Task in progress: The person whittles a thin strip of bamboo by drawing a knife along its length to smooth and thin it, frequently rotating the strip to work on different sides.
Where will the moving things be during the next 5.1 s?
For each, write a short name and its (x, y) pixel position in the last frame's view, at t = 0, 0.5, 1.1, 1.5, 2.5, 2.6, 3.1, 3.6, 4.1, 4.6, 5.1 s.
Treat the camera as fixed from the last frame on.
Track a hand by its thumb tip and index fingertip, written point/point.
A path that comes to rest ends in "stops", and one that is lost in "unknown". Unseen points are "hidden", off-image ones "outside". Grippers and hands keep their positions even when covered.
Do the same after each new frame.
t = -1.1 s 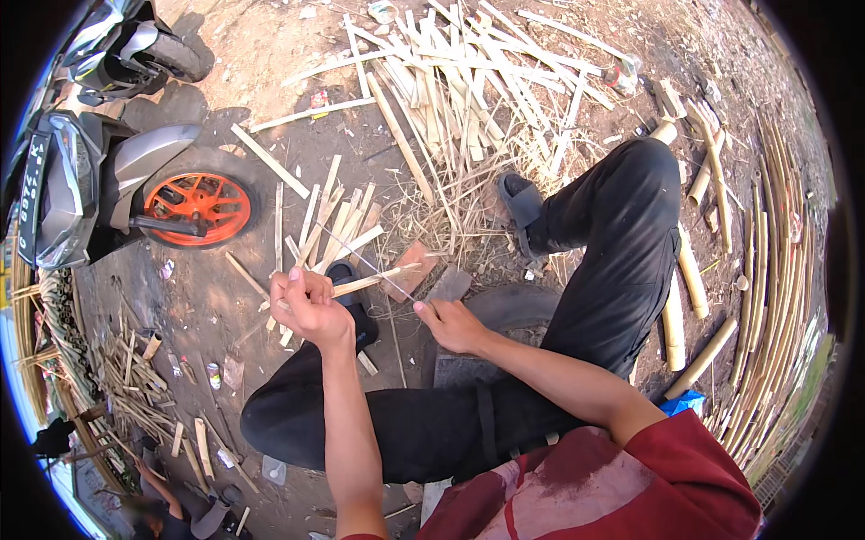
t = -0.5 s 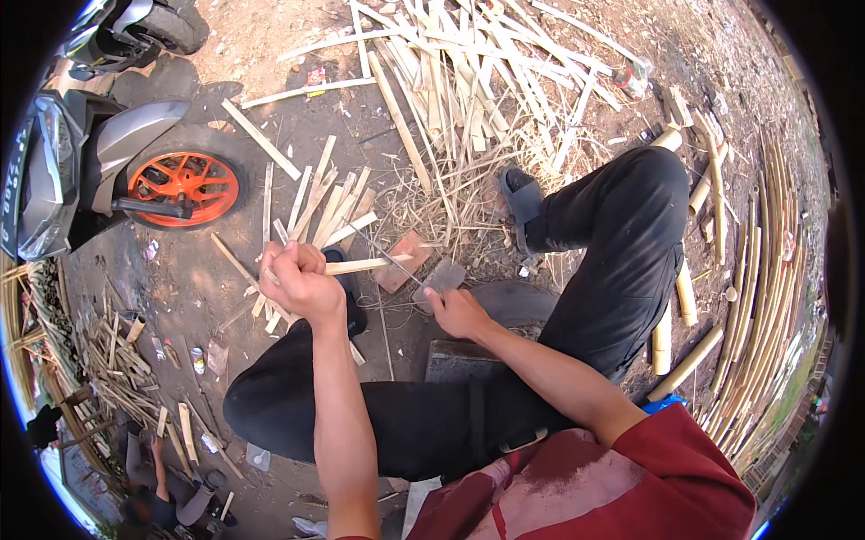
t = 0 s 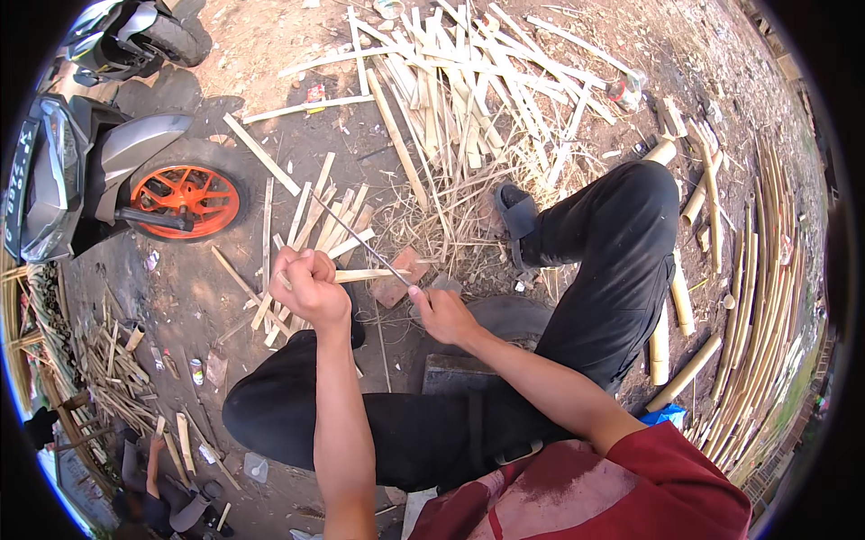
thin bamboo strip: (349, 275) (344, 278) (343, 278) (336, 284) (341, 288) (339, 287) (337, 282) (335, 281) (330, 283) (337, 291) (338, 280)
long-bladed knife: (370, 250) (389, 270) (419, 286) (361, 274) (370, 282) (361, 278) (350, 277) (432, 293) (434, 299) (409, 281) (378, 272)
left hand: (302, 251)/(302, 278) (289, 256)/(289, 284) (295, 249)/(294, 277) (261, 265)/(274, 285) (253, 268)/(270, 280) (251, 267)/(268, 279) (253, 263)/(268, 275) (247, 257)/(261, 268) (243, 259)/(251, 265) (256, 274)/(273, 310) (271, 261)/(281, 294)
right hand: (412, 290)/(426, 308) (420, 296)/(436, 315) (434, 299)/(448, 315) (401, 313)/(418, 324) (406, 310)/(427, 325) (401, 315)/(424, 330) (399, 313)/(416, 326) (449, 308)/(462, 318) (448, 310)/(462, 325) (429, 306)/(443, 330) (421, 304)/(438, 325)

